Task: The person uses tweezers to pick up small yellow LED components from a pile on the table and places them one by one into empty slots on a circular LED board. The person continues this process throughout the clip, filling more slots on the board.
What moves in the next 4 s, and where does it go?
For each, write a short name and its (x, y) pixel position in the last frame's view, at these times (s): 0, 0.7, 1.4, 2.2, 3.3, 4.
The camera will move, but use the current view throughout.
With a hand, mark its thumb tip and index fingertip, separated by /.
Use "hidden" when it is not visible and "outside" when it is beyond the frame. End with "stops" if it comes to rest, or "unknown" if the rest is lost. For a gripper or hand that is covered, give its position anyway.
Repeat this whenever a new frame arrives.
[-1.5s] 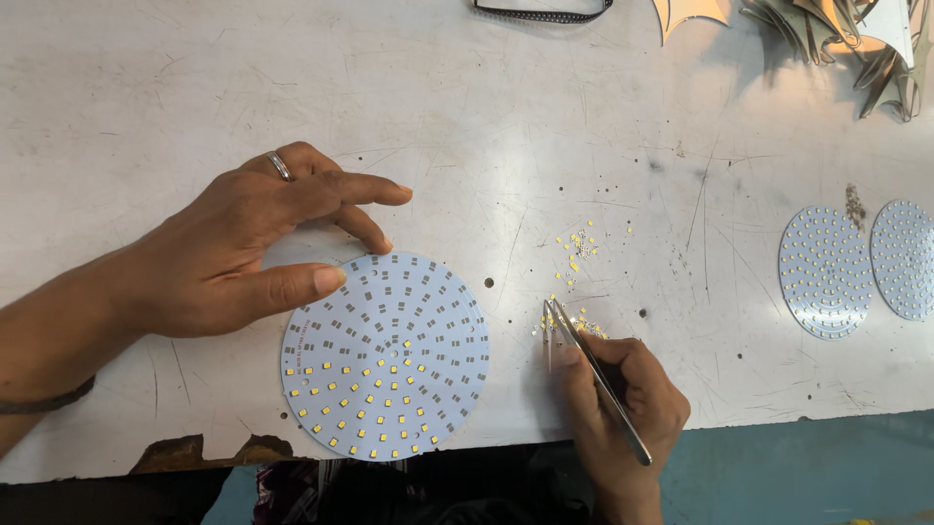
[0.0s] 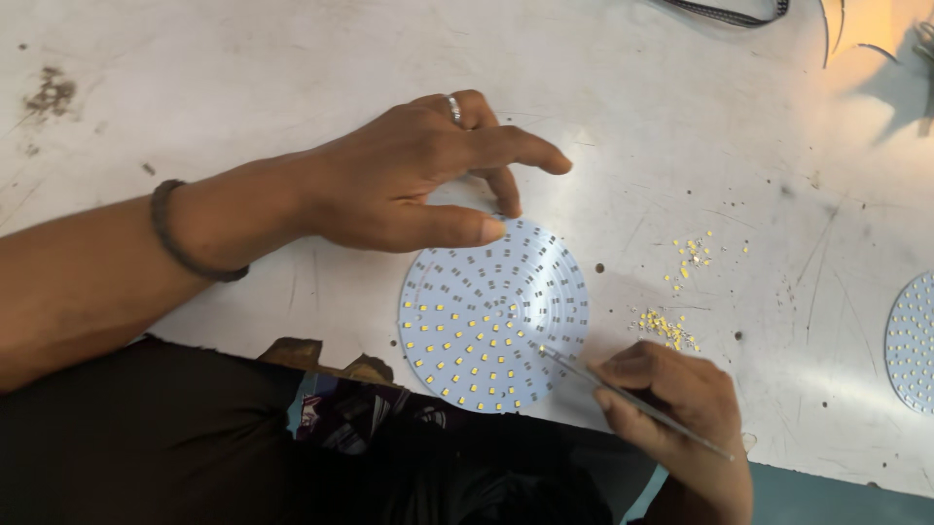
metal tweezers: (636, 403) (615, 417) (681, 423) (682, 430) (653, 440) (683, 423)
small yellow LED chip: hidden hidden hidden (614, 341) (566, 366) (555, 351)
left hand: (497, 238)/(554, 169) (498, 238)/(553, 172) (504, 235)/(574, 158) (513, 238)/(574, 161) (494, 236)/(555, 170) (488, 236)/(550, 170)
right hand: (596, 396)/(615, 383) (570, 393)/(592, 384) (664, 378)/(680, 381) (648, 390)/(670, 398) (609, 414)/(631, 408) (628, 388)/(643, 380)

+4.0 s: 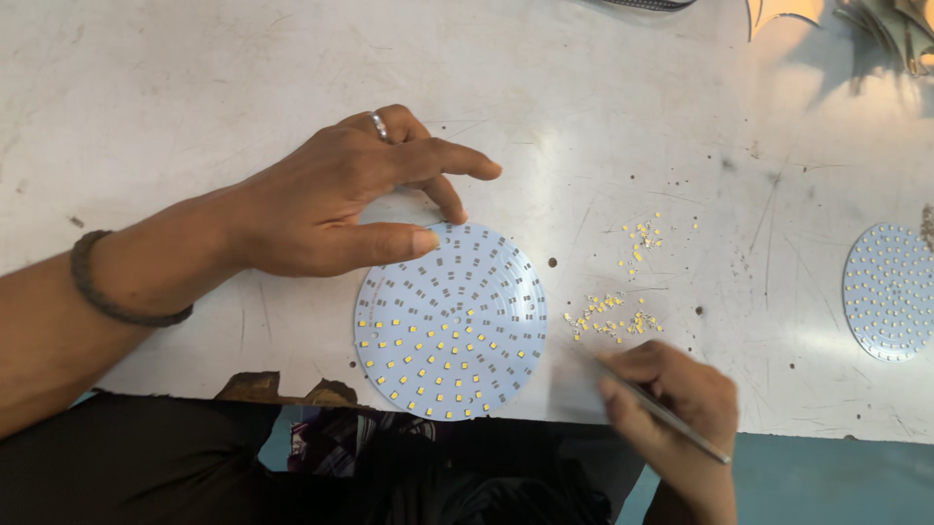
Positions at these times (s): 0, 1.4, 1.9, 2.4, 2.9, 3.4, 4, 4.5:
metal tweezers: (654, 407) (641, 399) (630, 401) (653, 395) (648, 400) (617, 430) (624, 409) (622, 406)
small yellow LED chip: hidden (546, 346) (534, 355) stops
small yellow LED chip: hidden hidden hidden (569, 332) (562, 339) (527, 370) stops
left hand: (430, 248)/(487, 174) (429, 248)/(486, 171) (429, 249)/(485, 174) (435, 249)/(493, 167) (450, 253)/(510, 166) (432, 250)/(485, 174) (439, 257)/(493, 177) (445, 259)/(498, 173)
right hand: (598, 378)/(612, 368) (596, 384)/(606, 369) (590, 393)/(602, 379) (612, 378)/(630, 368) (605, 381)/(621, 374) (572, 412)/(594, 402) (580, 395)/(599, 383) (578, 392)/(597, 381)

